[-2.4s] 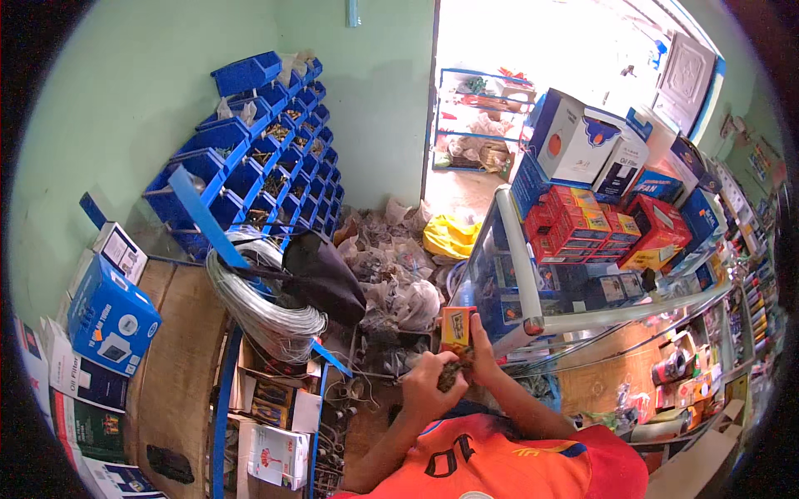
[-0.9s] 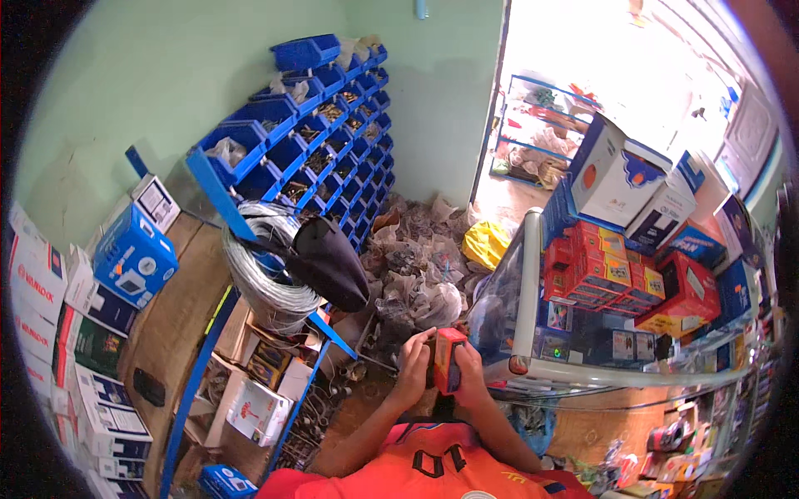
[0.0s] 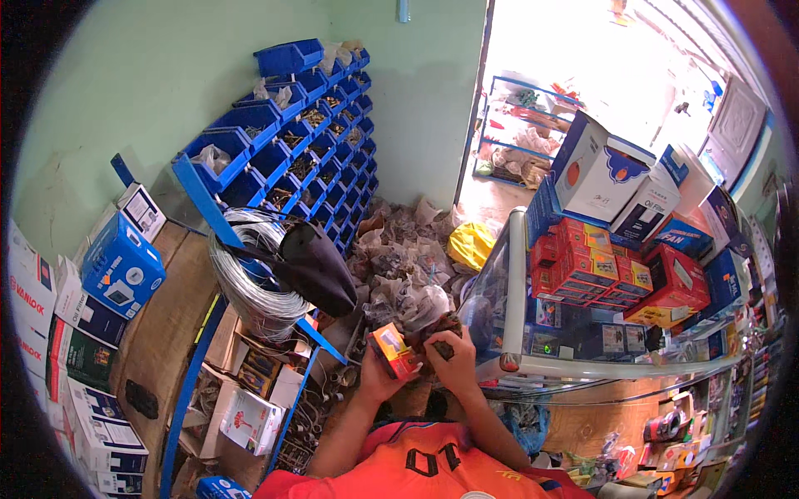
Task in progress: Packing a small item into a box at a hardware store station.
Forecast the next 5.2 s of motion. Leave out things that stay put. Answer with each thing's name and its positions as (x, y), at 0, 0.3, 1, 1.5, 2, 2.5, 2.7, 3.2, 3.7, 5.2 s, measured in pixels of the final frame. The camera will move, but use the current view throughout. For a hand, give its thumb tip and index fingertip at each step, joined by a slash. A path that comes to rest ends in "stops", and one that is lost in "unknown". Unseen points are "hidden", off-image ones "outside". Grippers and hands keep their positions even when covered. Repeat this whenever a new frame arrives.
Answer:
small red and yellow box: (395, 351) (406, 368) (415, 379) (424, 375) (397, 382) (379, 374) (389, 378) (390, 407) (385, 398) (416, 383)
dark patterned rag: (439, 337) (423, 341) (423, 349) (433, 342) (405, 356) (415, 360) (407, 347) (407, 368) (399, 369) (408, 343)
left hand: (371, 337)/(401, 333) (389, 335)/(412, 334) (391, 345)/(412, 342) (400, 344)/(420, 339) (382, 349)/(398, 346) (375, 363)/(385, 355) (376, 372)/(387, 356) (385, 404)/(374, 384) (362, 389)/(370, 376) (378, 353)/(394, 345)
right hand: (426, 348)/(430, 340) (417, 348)/(429, 323) (407, 352)/(412, 339) (418, 345)/(426, 329) (395, 363)/(401, 344) (406, 358)/(409, 342) (401, 341)/(403, 328) (400, 365)/(398, 348) (392, 378)/(386, 362) (410, 352)/(412, 337)

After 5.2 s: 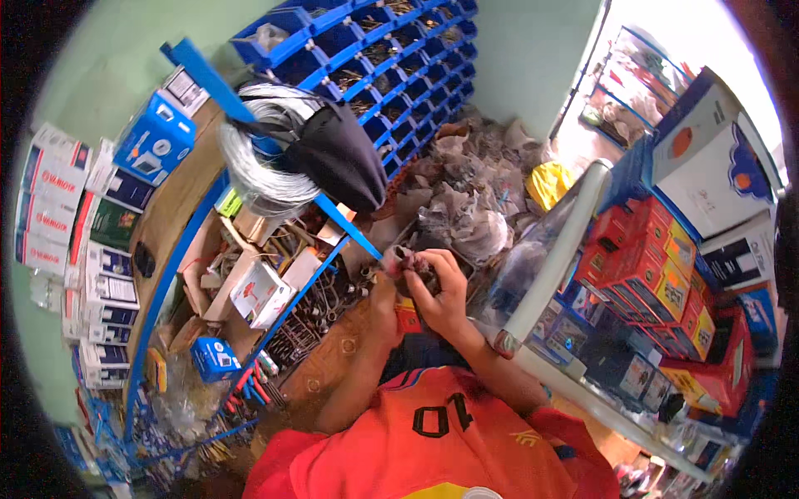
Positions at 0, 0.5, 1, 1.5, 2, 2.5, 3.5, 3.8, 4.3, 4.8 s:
small red and yellow box: (407, 314) (388, 285) (392, 293) (369, 299) (380, 293) (704, 290) (708, 279) (706, 275) (710, 288) (710, 288)
dark patterned rag: (412, 267) (408, 278) (408, 272) (380, 302) (354, 330) (355, 314) (368, 327) (363, 324) (356, 314) (359, 317)
left hand: (380, 266)/(402, 263) (366, 273)/(376, 248) (364, 271)/(382, 257) (345, 279)/(372, 279) (339, 257)/(358, 269) (343, 255)/(352, 269) (369, 268)/(373, 280) (364, 264)/(368, 275) (356, 257)/(361, 268) (356, 261)/(362, 272)
right hand: (410, 278)/(418, 262) (397, 279)/(401, 266) (405, 276)/(409, 274) (389, 312)/(390, 279) (368, 318)/(397, 271) (681, 313)/(722, 274) (700, 296)/(722, 275) (698, 264)/(712, 252) unknown

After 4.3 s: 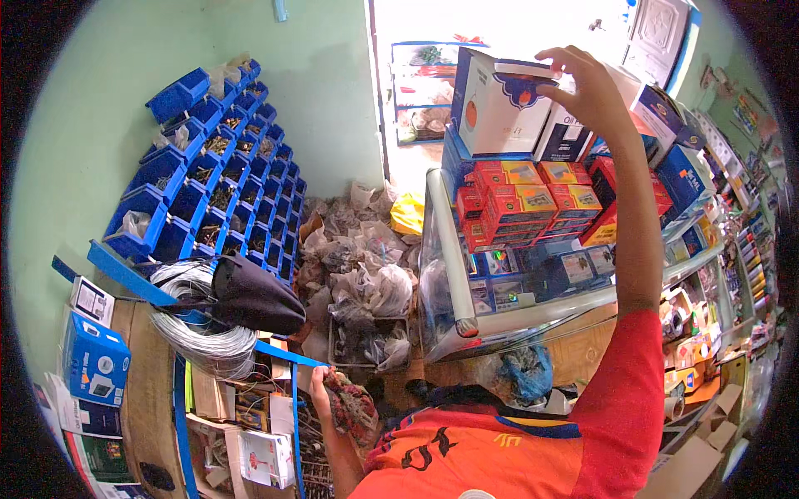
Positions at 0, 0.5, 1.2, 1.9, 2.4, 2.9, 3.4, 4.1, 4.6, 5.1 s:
left hand: (316, 367)/(325, 372) (318, 371)/(328, 376) (319, 370)/(328, 376) (321, 374)/(330, 380) (319, 380)/(329, 387) (315, 383)/(325, 388) (315, 387)/(327, 391) (319, 380)/(328, 385) (328, 365)/(334, 372) (333, 367)/(342, 374)
right hand: (543, 80)/(544, 57) (535, 28)/(533, 18) (522, 75)/(516, 63) (515, 43)/(513, 45) (528, 48)/(524, 44) (539, 42)/(533, 40) (525, 63)/(524, 55) (499, 99)/(507, 60) (484, 101)/(500, 66) (498, 83)/(524, 46)

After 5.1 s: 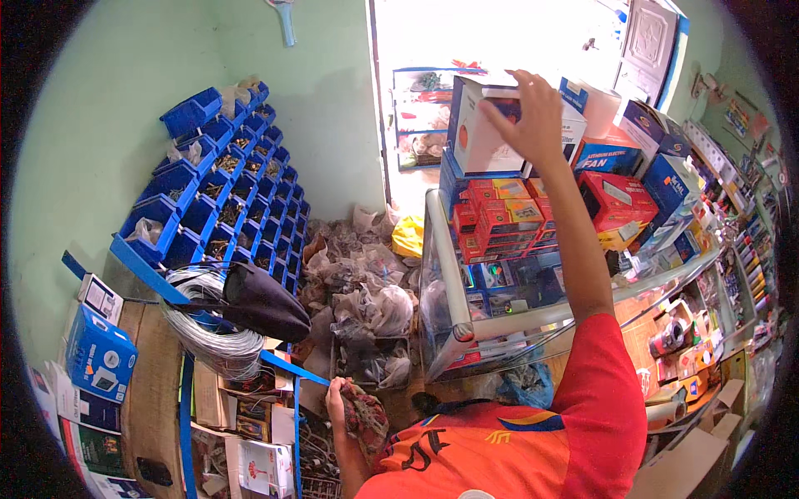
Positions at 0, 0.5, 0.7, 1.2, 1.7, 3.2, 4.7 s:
dark patterned rag: (363, 417) (360, 368) (374, 279) (447, 173) (453, 175) (450, 179) (468, 188)
white and blue carton: (487, 127) (489, 126) (494, 126) (500, 127) (513, 129) (502, 136) (507, 134)
left hand: (336, 376)/(344, 383) (335, 320)/(342, 319) (378, 217)/(375, 205) (508, 109)/(466, 88) (498, 107)/(475, 100) (464, 98)/(448, 97) (476, 100)/(460, 101)
right hand: (485, 108)/(507, 73) (506, 85)/(507, 65) (513, 61)/(512, 57) (506, 30)/(512, 32) (520, 39)/(521, 39) (501, 102)/(502, 89) (499, 115)/(515, 101)

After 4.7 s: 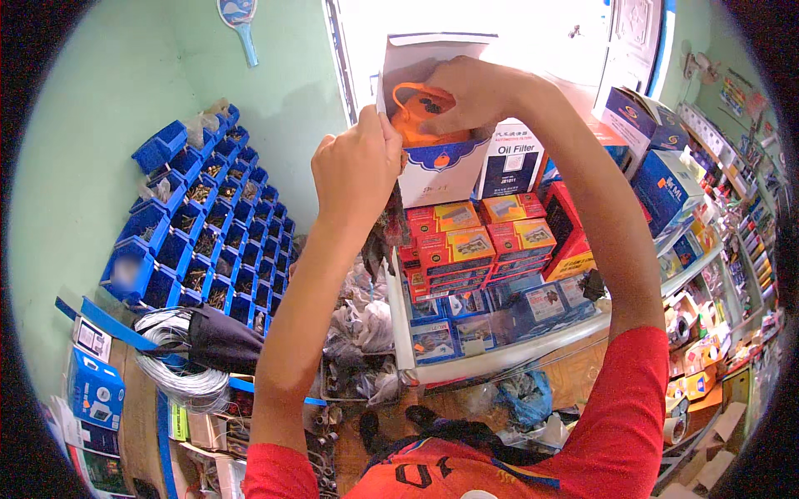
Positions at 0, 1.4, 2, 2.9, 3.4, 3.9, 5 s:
dark patterned rag: (388, 231) (393, 211) (381, 212) (371, 194) (395, 184) (399, 188) (381, 190)
orange and white lamp bulb: (427, 117) (440, 54) (364, 50) (439, 25) (419, 63) (423, 71) (421, 105)
left hand: (388, 121)/(374, 124) (381, 116)/(373, 105) (398, 80)/(383, 58) (415, 92)/(353, 53) (378, 97)/(369, 107) (386, 100)/(376, 107) (386, 105)/(376, 68)
right hand: (427, 133)/(454, 108) (502, 24)/(480, 40) (464, 53)/(415, 63) (412, 33)/outside (390, 64)/(463, 24) (406, 79)/(460, 35) (466, 77)/(477, 59)

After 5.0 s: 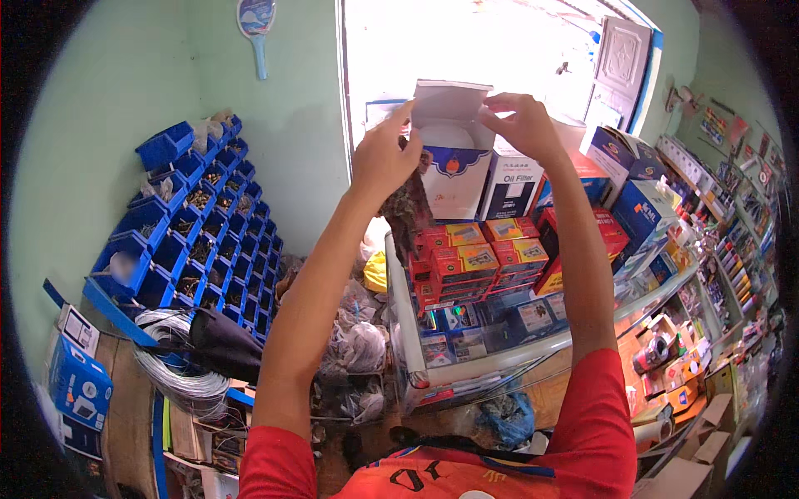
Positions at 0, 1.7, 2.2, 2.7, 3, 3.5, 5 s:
dark patterned rag: (404, 206) (408, 206) (410, 206) (400, 211) (397, 221) (406, 204) (539, 307)
left hand: (417, 133)/(409, 99) (435, 129)/(424, 134) (431, 118)/(414, 117) (440, 139)/(421, 128) (442, 154)/(435, 140) (435, 145)/(432, 130) (484, 182)/(445, 132)
right hand: (482, 115)/(491, 100) (474, 137)/(487, 106) (474, 148)/(474, 116) (478, 140)/(472, 127) (478, 155)/(474, 133) (472, 169)/(474, 131) (535, 311)/(550, 293)

